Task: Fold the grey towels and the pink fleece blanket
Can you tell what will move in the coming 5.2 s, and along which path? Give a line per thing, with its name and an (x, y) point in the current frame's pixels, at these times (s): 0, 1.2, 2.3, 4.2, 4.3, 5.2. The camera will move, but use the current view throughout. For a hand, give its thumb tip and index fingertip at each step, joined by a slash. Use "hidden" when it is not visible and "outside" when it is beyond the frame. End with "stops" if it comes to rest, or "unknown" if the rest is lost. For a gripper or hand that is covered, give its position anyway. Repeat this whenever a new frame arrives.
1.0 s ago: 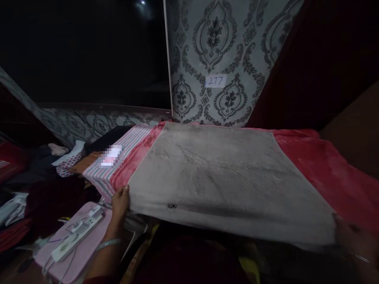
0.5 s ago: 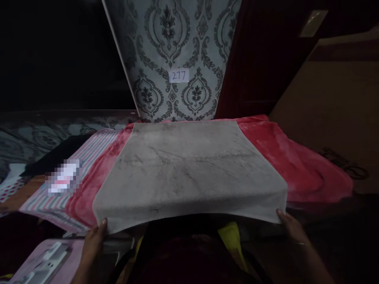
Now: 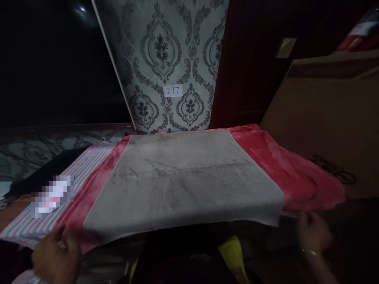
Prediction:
right hand: (293, 209)/(289, 207) (205, 156)/(205, 150) (205, 139)/(205, 135) (256, 176)/(260, 171) (238, 179)/(240, 172) (251, 194)/(250, 186)

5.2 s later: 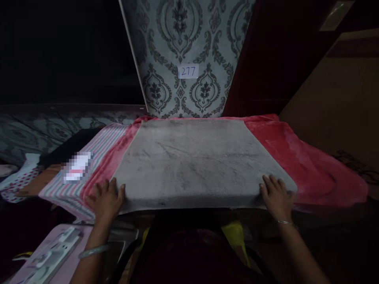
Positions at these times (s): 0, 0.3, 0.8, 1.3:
right hand: (261, 182)/(260, 175) (219, 163)/(219, 154) (216, 163)/(216, 155) (269, 168)/(272, 165)

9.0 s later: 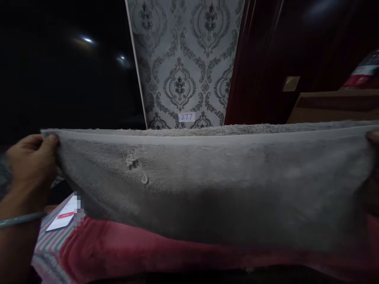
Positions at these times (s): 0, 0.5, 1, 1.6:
grey towel: (213, 189) (199, 200) (197, 205) (195, 206)
left hand: (61, 141)/(62, 146) (131, 161)/(131, 163) (139, 169)/(137, 169) (180, 172)/(180, 172)

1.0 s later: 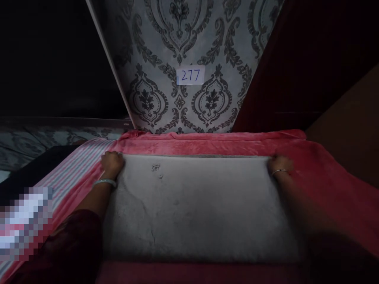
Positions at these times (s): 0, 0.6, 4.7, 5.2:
grey towel: (198, 204) (195, 202) (170, 190) (169, 194)
left hand: (120, 155)/(118, 155) (176, 159)/(176, 159) unknown
right hand: (264, 156)/(262, 155) (207, 160)/(205, 159) (288, 177)/(295, 187) (264, 156)/(268, 161)

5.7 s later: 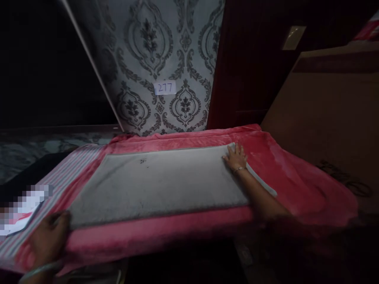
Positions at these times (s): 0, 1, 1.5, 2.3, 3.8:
left hand: (65, 212)/(68, 217) (62, 211)/(62, 221) (70, 197)/(69, 201) (168, 154)/(168, 155) (125, 154)/(123, 160)
right hand: (223, 157)/(228, 148) (224, 169)/(227, 162) (223, 167)/(224, 160) (187, 154)/(186, 152) (188, 154)/(189, 154)

